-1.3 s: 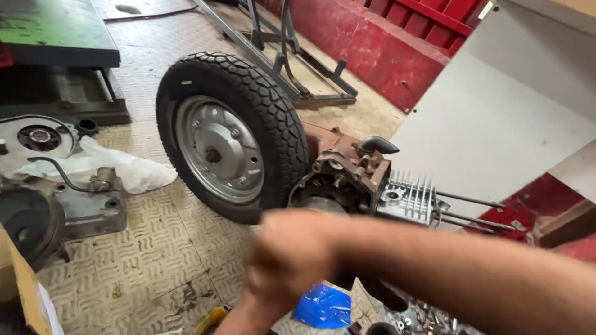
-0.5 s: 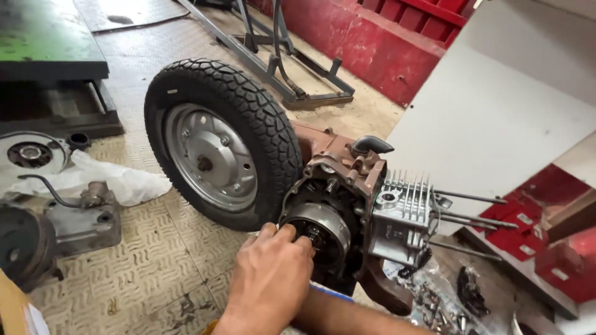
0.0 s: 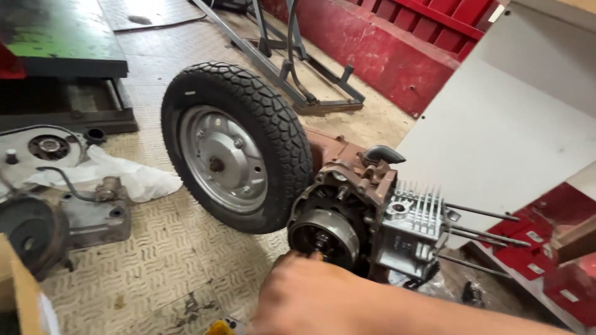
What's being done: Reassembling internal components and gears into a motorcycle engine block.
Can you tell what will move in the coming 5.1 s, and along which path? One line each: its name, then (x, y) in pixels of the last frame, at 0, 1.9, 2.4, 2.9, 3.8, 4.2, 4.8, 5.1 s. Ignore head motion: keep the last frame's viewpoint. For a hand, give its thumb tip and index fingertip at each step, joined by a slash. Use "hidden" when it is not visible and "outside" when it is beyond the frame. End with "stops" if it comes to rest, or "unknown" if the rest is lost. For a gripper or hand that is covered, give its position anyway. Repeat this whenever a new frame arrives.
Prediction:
steel flywheel rotor with ring gear: (323, 238) (328, 235) (315, 236) (310, 236) (225, 280) (223, 305) (263, 331) (264, 334)
left hand: (329, 248)/(319, 265) (324, 251)/(319, 244) (347, 217)/(332, 189) (329, 226)/(332, 192) (258, 270)/(274, 228) (186, 312)/(196, 285) outside/(247, 323) (241, 334)/(252, 325)

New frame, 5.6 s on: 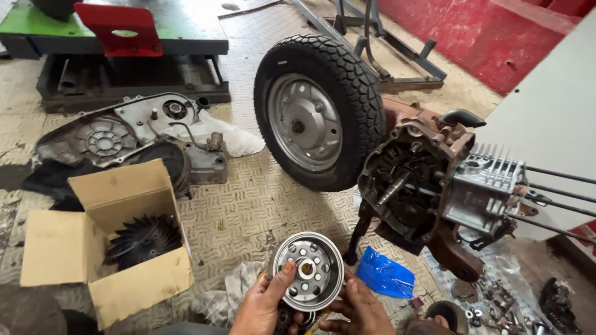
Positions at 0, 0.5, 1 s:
steel flywheel rotor with ring gear: (306, 271) (296, 273) (282, 276)
left hand: (290, 261)/(297, 274) (278, 264)/(284, 270) (258, 286)/(268, 277)
right hand: (352, 276)/(339, 270) (364, 280)/(362, 262) (409, 206)/(409, 199)

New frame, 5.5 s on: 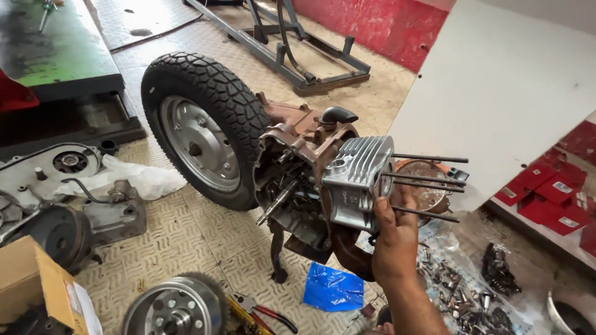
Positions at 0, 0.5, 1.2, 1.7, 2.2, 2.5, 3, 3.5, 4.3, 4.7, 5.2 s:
black timing chain: (377, 233) (397, 231) (400, 239) (400, 239) (400, 239) (400, 239) (400, 239) (400, 239) (400, 239) (400, 239) hidden
scooter engine with attached rear wheel: (284, 158) (284, 158) (284, 158) (284, 158) (284, 158) (284, 158) (300, 169) (300, 159) (311, 175) (314, 171) (299, 170)
right hand: (383, 200)/(401, 183) (403, 251)/(399, 241) (427, 278)/(427, 277) (400, 278)/(398, 282) (405, 281)/(400, 284) (407, 277)/(401, 279) (378, 271)/(363, 276) (356, 266)/(350, 268) (403, 255)/(398, 263) (459, 243)/(462, 241) (365, 195)/(400, 180)

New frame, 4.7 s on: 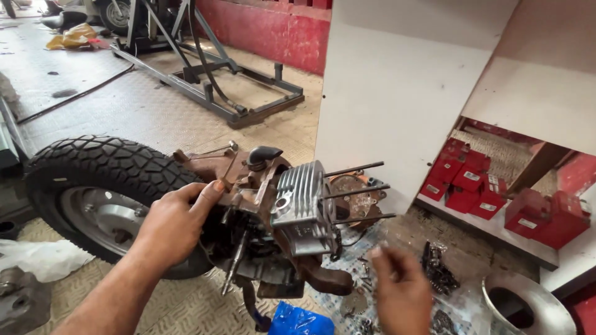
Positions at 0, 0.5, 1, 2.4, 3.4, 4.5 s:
scooter engine with attached rear wheel: (233, 209) (217, 210) stops
left hand: (219, 183)/(210, 188) (213, 187)/(209, 194) (207, 187)/(202, 189) (206, 187)/(197, 184) (324, 214)/(320, 199) (314, 216)/(315, 192)
right hand: (368, 253)/(374, 248) (276, 230)/(313, 205) (313, 239)/(338, 214) (320, 224)/(323, 204) (369, 232)/(370, 223) (376, 240)/(383, 230)

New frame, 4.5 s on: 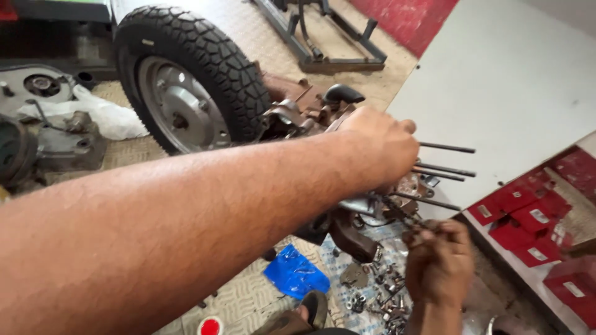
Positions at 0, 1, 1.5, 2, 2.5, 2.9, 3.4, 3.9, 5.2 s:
steel flywheel rotor with ring gear: hidden hidden (55, 293) (114, 286) (130, 284) (125, 273) (187, 286) (244, 331) (260, 273)
black timing chain: (402, 216) hidden hidden (379, 222) stops
left hand: (383, 179)/(392, 156) (389, 190)/(388, 159) (167, 180)/(173, 160) (110, 252)/(99, 259) (119, 278)/(109, 284) (113, 260)/(121, 275) (141, 268)/(144, 269) (90, 271)/(90, 276) (219, 315)/(226, 251)
right hand: (433, 231)/(446, 224) (389, 207)/(390, 188) (408, 214)/(406, 194) unknown

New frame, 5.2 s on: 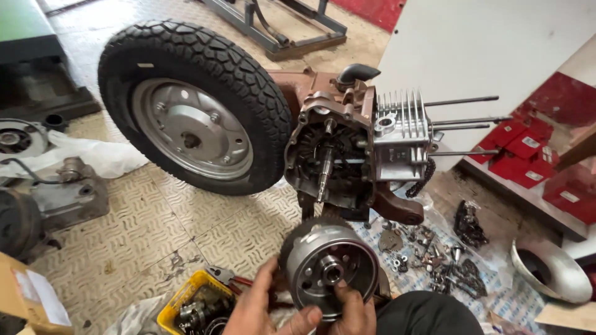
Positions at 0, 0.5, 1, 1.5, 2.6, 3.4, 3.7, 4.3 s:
steel flywheel rotor with ring gear: (330, 267) (331, 238) (312, 211) (321, 203) (329, 182) (333, 176) stops
left hand: (310, 320)/(287, 255) (309, 240)/(297, 197) (296, 196)/(291, 176) (311, 207)/(302, 164) (315, 187)/(317, 147) (315, 173)/(319, 146) (315, 174)/(319, 147) (309, 175)/(318, 151)
right hand: (327, 289)/(332, 285) (331, 266)/(347, 237) (326, 235)/(336, 210) (333, 226)/(357, 197) (344, 204)/(352, 180) (345, 199)/(344, 187) (345, 199)/(343, 188) (340, 202)/(346, 185)

